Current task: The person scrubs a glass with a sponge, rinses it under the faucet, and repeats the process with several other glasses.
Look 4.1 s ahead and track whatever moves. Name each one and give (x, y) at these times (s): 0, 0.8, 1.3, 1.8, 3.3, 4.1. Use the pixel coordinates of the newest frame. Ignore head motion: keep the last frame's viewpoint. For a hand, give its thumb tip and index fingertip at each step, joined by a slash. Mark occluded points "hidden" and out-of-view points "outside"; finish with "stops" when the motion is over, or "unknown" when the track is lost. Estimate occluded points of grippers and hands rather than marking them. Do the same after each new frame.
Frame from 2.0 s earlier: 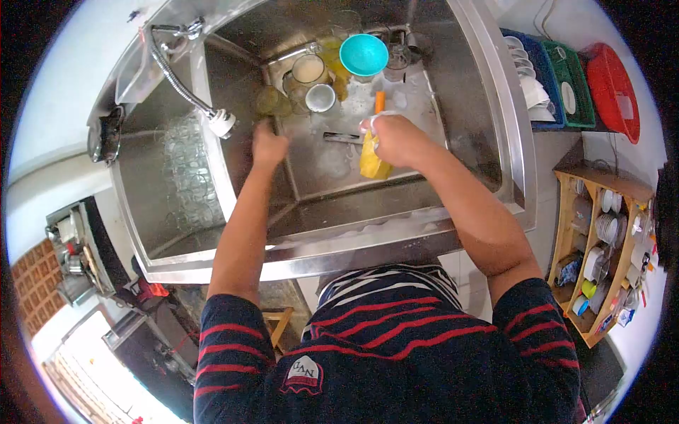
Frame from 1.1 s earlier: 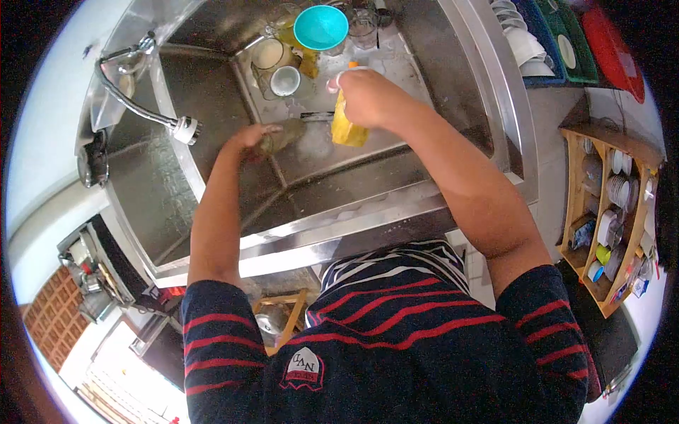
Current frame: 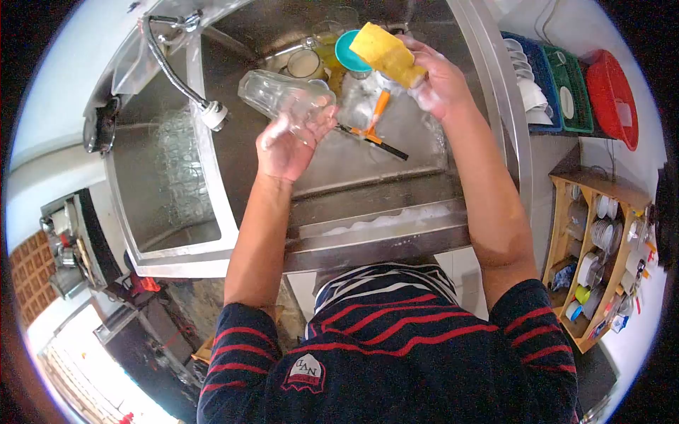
clear drinking glass: (284, 99) (288, 98) (274, 96) (294, 96) (281, 121) (284, 116)
yellow sponge: (386, 55) (330, 107) (294, 104) (292, 98) (249, 122) (259, 116)
left hand: (277, 108)/(312, 87) (301, 101)/(315, 90) (271, 96)/(294, 85) (317, 103)/(333, 99) (242, 97)/(260, 85) (248, 94)/(264, 81)
right hand: (411, 50)/(396, 39) (332, 121)/(344, 100) (321, 134)/(309, 113) (323, 137)/(313, 114) (267, 163)/(266, 110) (266, 186)/(261, 113)

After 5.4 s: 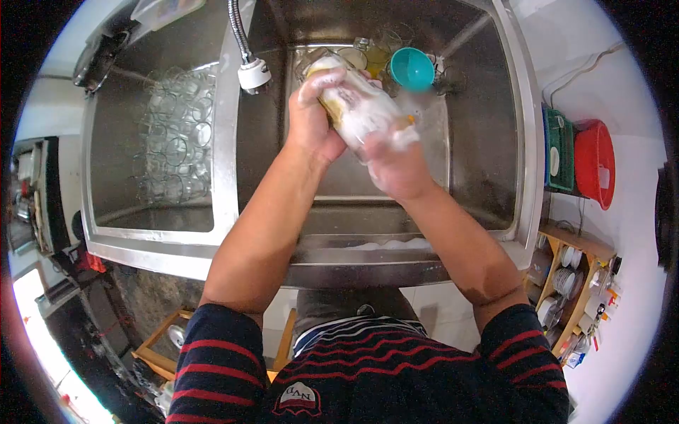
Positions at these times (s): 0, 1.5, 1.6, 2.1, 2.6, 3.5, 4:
clear drinking glass: (355, 108) (341, 103) (344, 99) (356, 97) (346, 100) (347, 97) (351, 102)
left hand: (338, 67)/(355, 66) (317, 65)/(327, 62) (323, 61)/(335, 58) (330, 60)/(338, 57) (326, 64)/(330, 62) (329, 65)/(344, 60) (328, 64)/(336, 57)
right hand: (354, 147)/(341, 93) (332, 138)/(335, 100) (363, 117)/(352, 91) (348, 131)/(351, 108) (342, 130)/(345, 103) (354, 129)/(356, 108) (342, 137)/(340, 114)

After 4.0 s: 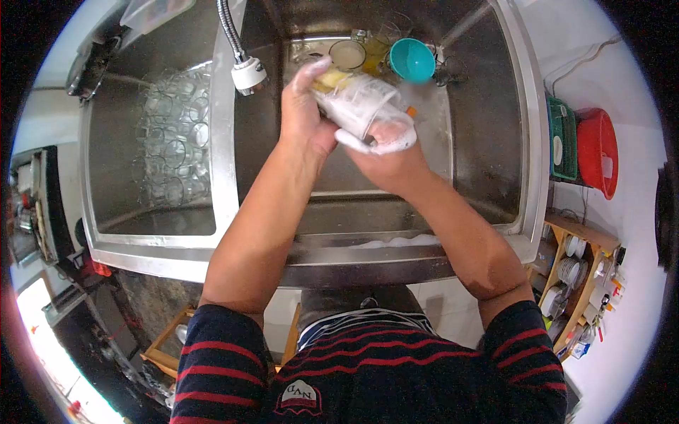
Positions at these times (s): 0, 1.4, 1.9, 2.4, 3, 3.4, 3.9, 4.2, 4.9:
clear drinking glass: (350, 99) (324, 87) (335, 79) (341, 88) (350, 89) (338, 97) (356, 97) (349, 99) (348, 99)
yellow sponge: (342, 90) (331, 101) (347, 97) (342, 95) (347, 85) (329, 89) (341, 93) (332, 96) (330, 90)
left hand: (324, 59)/(332, 52) (306, 55)/(320, 55) (326, 56)/(335, 54) (329, 60)/(342, 58) (321, 50)/(340, 52) (309, 56)/(331, 57) (334, 61)/(364, 58) (317, 60)/(349, 57) (335, 68)/(357, 62)
right hand: (342, 135)/(339, 112) (351, 141)/(342, 103) (349, 130)/(342, 90) (349, 126)/(346, 103) (348, 139)/(343, 107) (342, 154)/(339, 120) (338, 144)/(339, 85) (358, 149)/(342, 97) (358, 135)/(349, 85)

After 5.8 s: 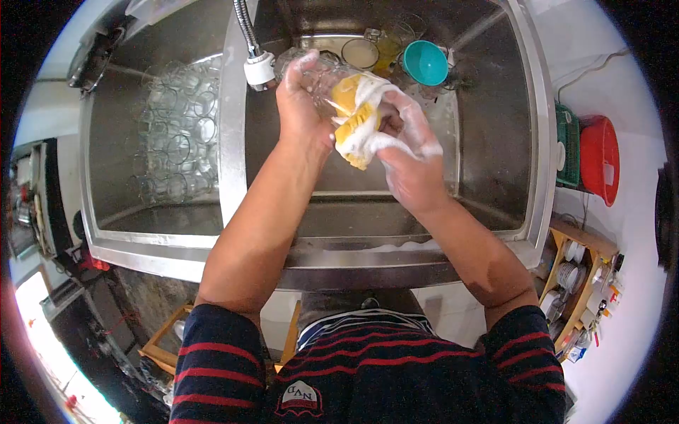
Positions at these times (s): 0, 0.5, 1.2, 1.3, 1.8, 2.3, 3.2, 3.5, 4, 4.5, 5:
clear drinking glass: (331, 85) (330, 89) (366, 126) (366, 136) (384, 138) (393, 133) (381, 207) (406, 220) (411, 242) (381, 228) (357, 229)
yellow sponge: (358, 117) (409, 115) (400, 105) (399, 129) (432, 81) (438, 100) (385, 168) (385, 142) (427, 187) (402, 210) (392, 148)
left hand: (311, 53)/(326, 62) (306, 46)/(316, 52) (352, 49)/(379, 67) (352, 52)/(385, 73) (379, 66)/(420, 99) (369, 65)/(408, 80) (306, 155)/(360, 147) (325, 178)/(375, 158) (328, 192)/(399, 174) (318, 156)/(377, 154) (301, 145)/(360, 140)
right hand: (376, 136)/(371, 97) (414, 122)/(408, 96) (386, 137)/(412, 98) (373, 167)/(385, 101) (419, 90)/(422, 71) (439, 106)/(434, 95) (398, 183)/(376, 142) (400, 161)/(378, 118) (447, 218)/(415, 163) (400, 243)/(389, 162) (385, 175)/(379, 121)

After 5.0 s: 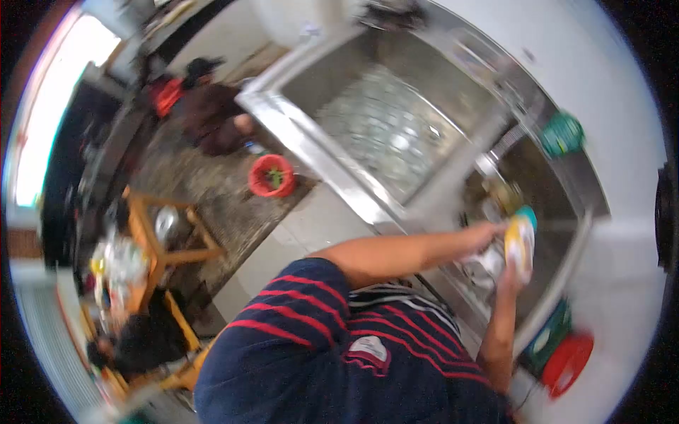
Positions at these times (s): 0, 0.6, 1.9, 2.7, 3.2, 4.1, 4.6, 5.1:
clear drinking glass: (490, 260) (500, 250) (506, 245) (494, 236) (491, 242) (496, 249) (506, 243) (506, 237)
yellow sponge: (518, 243) (531, 263) (514, 258) (492, 274) (513, 270) (499, 259) (509, 245) (505, 232)
left hand: (508, 218)/(514, 232) (515, 217)/(523, 233) (520, 217)/(521, 224) (506, 211)/(508, 220) (492, 206)/(490, 210) (496, 206)/(494, 214) (511, 206)/(513, 212) (515, 205)/(514, 212)
right hand: (511, 249)/(519, 232) (522, 271)/(542, 253) (507, 251)/(516, 245) (497, 262)/(495, 256) (522, 276)/(524, 267) (493, 278)/(499, 258) (484, 266)/(502, 238) (516, 253)/(508, 230)

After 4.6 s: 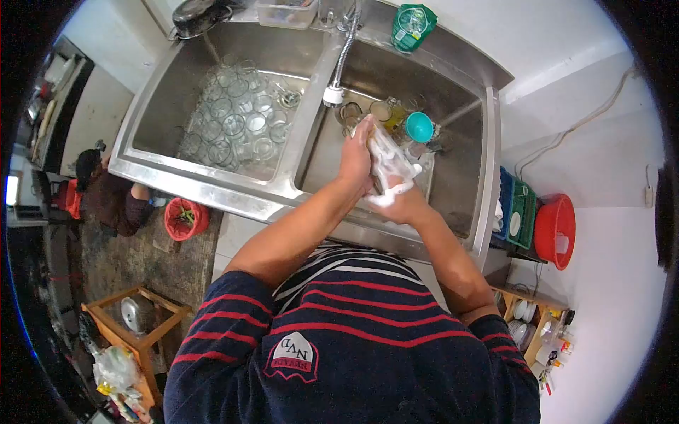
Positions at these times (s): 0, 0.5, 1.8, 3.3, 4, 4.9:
clear drinking glass: (384, 154) (379, 149) (381, 156) (370, 143) (365, 140) (379, 169)
yellow sponge: (384, 154) (377, 145) (377, 149) (367, 138) (368, 143) (384, 144)
left hand: (365, 116)/(375, 120) (369, 113)/(373, 120) (371, 119)/(375, 123) (361, 109)/(368, 113) (358, 112)/(364, 116) (359, 113)/(389, 124)
right hand: (369, 190)/(370, 152) (398, 157)/(383, 141) (413, 149)/(383, 141) (365, 174)/(368, 158) (370, 165)/(374, 148) (383, 150)/(390, 145)

